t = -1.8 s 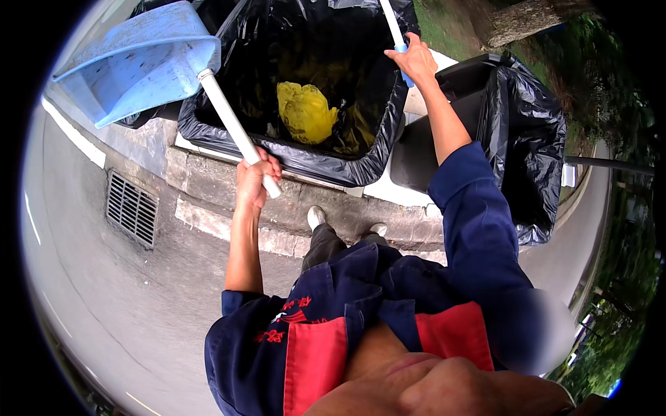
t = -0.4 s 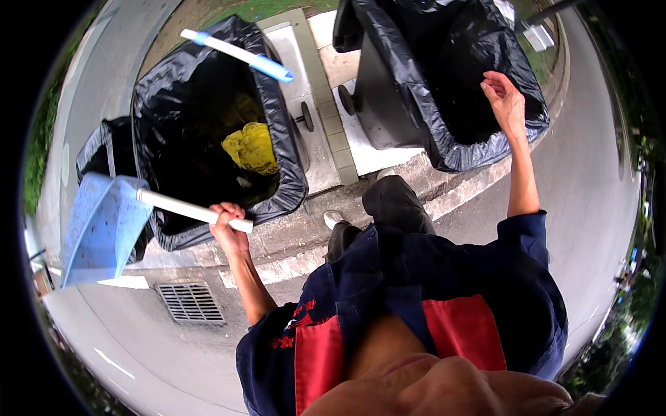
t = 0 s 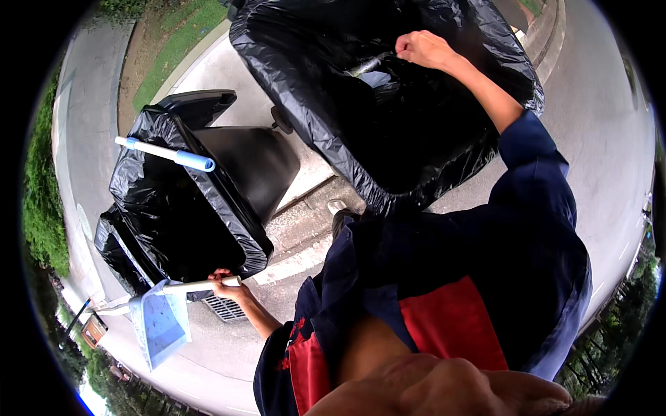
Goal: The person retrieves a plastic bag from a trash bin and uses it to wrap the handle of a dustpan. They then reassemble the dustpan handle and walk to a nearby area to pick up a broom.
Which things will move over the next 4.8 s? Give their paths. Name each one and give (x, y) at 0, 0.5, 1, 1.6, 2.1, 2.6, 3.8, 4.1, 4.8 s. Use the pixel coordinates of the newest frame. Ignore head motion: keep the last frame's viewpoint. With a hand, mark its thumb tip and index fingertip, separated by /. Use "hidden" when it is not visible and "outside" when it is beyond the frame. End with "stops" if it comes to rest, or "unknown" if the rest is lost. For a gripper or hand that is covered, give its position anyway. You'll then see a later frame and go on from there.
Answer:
blue dustpan with white lower handle: (163, 317) (170, 335) (159, 326) (156, 325) (155, 332) (185, 345) (339, 260) stops
white and gray plastic bag with red print: (377, 81) (377, 81) (370, 80) (370, 43) (392, 39) (396, 136) hidden hidden (392, 133)
left hand: (216, 276)/(216, 275) (214, 289)/(217, 285) (217, 290)/(215, 287) (216, 286)/(215, 281) (213, 278)/(214, 272) (227, 288)/(225, 291) (356, 266)/(359, 264) (352, 268)/(354, 269) (333, 254)/(331, 249)
right hand: (403, 54)/(404, 52) (377, 130)/(371, 129) (380, 112)/(380, 109) (359, 37)/(361, 33) outside (430, 132)/(440, 119) (510, 42)/(503, 25) (516, 44)/(509, 27) (422, 119)/(419, 106)

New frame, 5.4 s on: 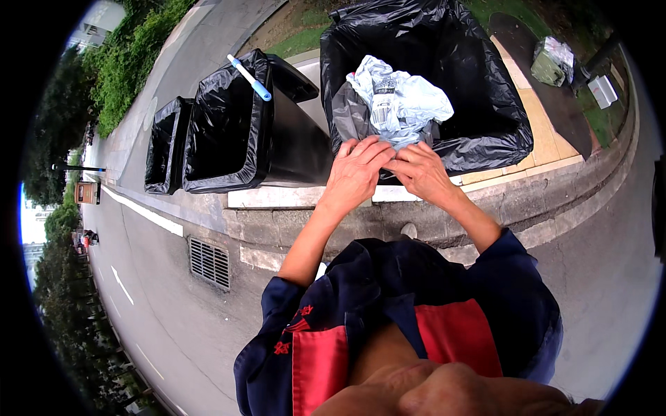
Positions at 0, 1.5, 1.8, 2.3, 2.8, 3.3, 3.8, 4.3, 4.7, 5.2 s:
white and gray plastic bag with red print: (395, 104) (390, 83) (383, 90) (392, 106) (395, 107) (379, 100) (412, 97) (411, 97) (396, 88) (382, 105)
left hand: (379, 166)/(391, 153) (286, 157)/(286, 150) (299, 145)/(300, 141) (330, 158)/(336, 151) (327, 164)/(333, 162) (340, 124)/(329, 123) (364, 116)/(358, 100) (342, 91)/(346, 98) (339, 100)/(344, 103) (340, 132)/(345, 139)
right hand: (397, 170)/(389, 163) (478, 48)/(474, 35) (448, 57)/(444, 43) (393, 148)/(386, 129) (412, 71)/(414, 68) (384, 117)/(381, 92) (384, 106)/(385, 100) (345, 89)/(352, 79) (329, 61)/(335, 55) (401, 51)/(407, 45)

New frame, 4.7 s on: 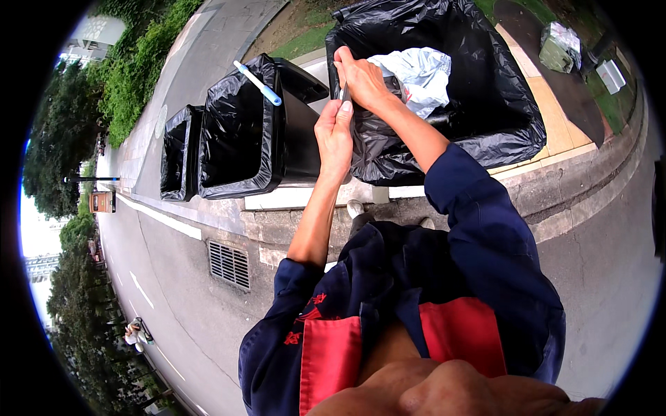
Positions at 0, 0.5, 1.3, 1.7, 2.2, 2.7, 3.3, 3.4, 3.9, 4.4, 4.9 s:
white and gray plastic bag with red print: (406, 88) (393, 107) (375, 108) (383, 101) (399, 113) (375, 122) (383, 105) (392, 107) (400, 109) (403, 98) (410, 101)
left hand: (349, 104)/(355, 107) (353, 138)/(359, 144) (277, 140)/(285, 139) (332, 112)/(319, 101) (367, 118)/(359, 127) (294, 136)/(302, 139) (314, 122)/(310, 138) (323, 120)/(322, 138) (273, 127)/(283, 148) (303, 118)/(284, 96) (353, 115)/(348, 125)
right hand: (336, 64)/(342, 58) (408, 48)/(414, 41) (353, 103)/(349, 97) (332, 102)/(342, 95) (358, 69)/(369, 71) (351, 93)/(343, 69) (321, 124)/(325, 119) (327, 116)/(331, 110) (399, 60)/(406, 50) (348, 120)/(353, 118) (354, 102)/(357, 98)

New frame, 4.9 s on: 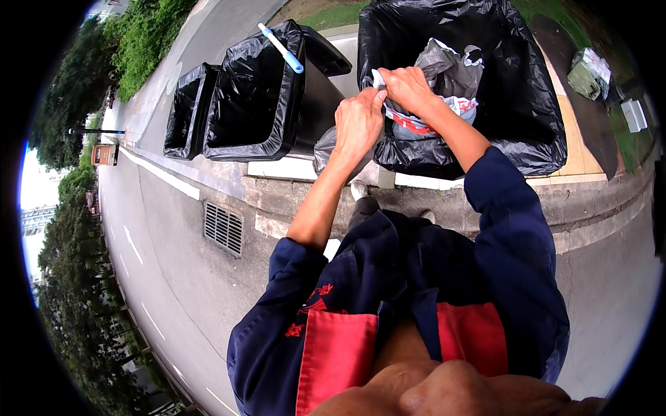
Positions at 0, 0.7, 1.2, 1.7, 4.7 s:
white and gray plastic bag with red print: (439, 92) (442, 92) (454, 83) (461, 112) hidden
torn white and gray plastic piece: hidden hidden (389, 199) (263, 189) (245, 261)
left hand: (382, 94)/(374, 103) (337, 94)/(339, 108) (405, 134)/(402, 145) (224, 189)/(222, 180) (237, 272)/(236, 267)
right hand: (383, 82)/(387, 78) (374, 126)/(369, 101) (420, 45)/(429, 49) (449, 62)/(444, 38) (249, 250)/(252, 245)

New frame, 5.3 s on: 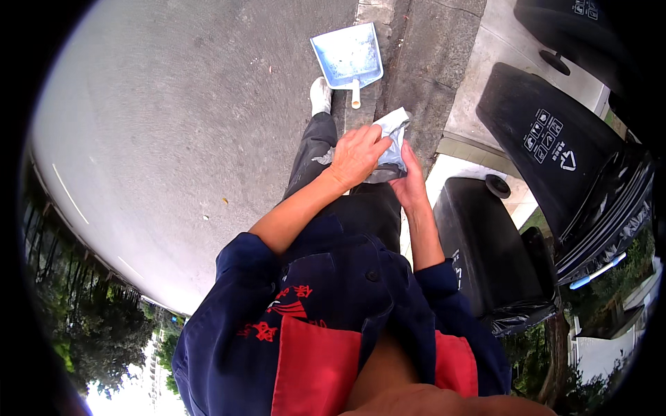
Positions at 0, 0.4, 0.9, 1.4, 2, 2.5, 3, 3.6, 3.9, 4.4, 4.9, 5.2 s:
torn white and gray plastic piece: (383, 149) (369, 140) (379, 146) (375, 123) (362, 151) (355, 122) (354, 111) (358, 110) (358, 110) (381, 89) (390, 102) (403, 107)
left hand: (381, 150)/(387, 146) (372, 167)/(378, 161) (374, 150)/(375, 143) (340, 118)/(336, 113) (354, 144)/(361, 139) (350, 123)/(347, 112) (352, 108)/(346, 100) (355, 114)/(358, 102) (353, 112)/(358, 103) (377, 95)/(378, 85) (389, 110)/(392, 97) (399, 116)/(402, 101)
right hand: (402, 146)/(394, 137) (384, 133)/(385, 125) (391, 135)/(392, 127) (390, 130)/(390, 124) (360, 142)/(366, 130) (361, 119)/(364, 116) (360, 109)/(364, 108) (360, 110)/(362, 108) (363, 112)/(369, 106) (473, 170)/(473, 166) (587, 280)/(585, 287) (592, 277)/(590, 281)

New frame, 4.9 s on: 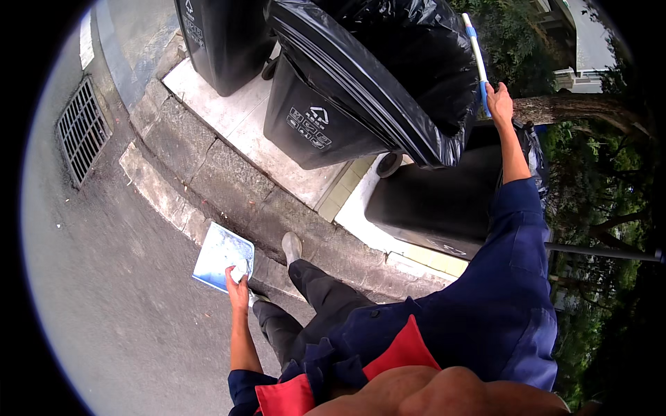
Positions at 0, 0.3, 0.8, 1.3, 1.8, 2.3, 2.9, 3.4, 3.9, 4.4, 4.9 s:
blue dustpan with white lower handle: (224, 258) (224, 258) (231, 254) (239, 259) (241, 258) (243, 259) (245, 257) stops
white handle section with blue grip: (480, 62) (486, 53) (262, 270) (257, 298) (253, 304) (251, 312) (257, 312) (260, 314) (252, 310) (254, 310) (256, 304)
torn white and gray plastic piece: (239, 272) (245, 266) (248, 265) (258, 280) (260, 280) (265, 287) (277, 285) (282, 287) (280, 286) (283, 288) (287, 286)
left hand: (245, 276)/(237, 269) (250, 272)/(241, 264) (252, 269)/(243, 265) (258, 283)/(252, 279) (262, 285)/(252, 279) (252, 295)/(254, 288) (270, 288)/(271, 280) (268, 288)/(274, 278) (267, 286)/(271, 278) (269, 286)/(276, 278) (275, 286)/(279, 281)
right hand: (486, 83)/(498, 84) (483, 75)/(491, 76) (326, 276)/(317, 262) (308, 297)/(299, 285) (306, 309)/(293, 297) (303, 317)/(289, 303) (307, 322)/(293, 307) (307, 326)/(295, 310) (303, 320)/(284, 307) (296, 324)/(296, 307) (302, 301)/(281, 295)

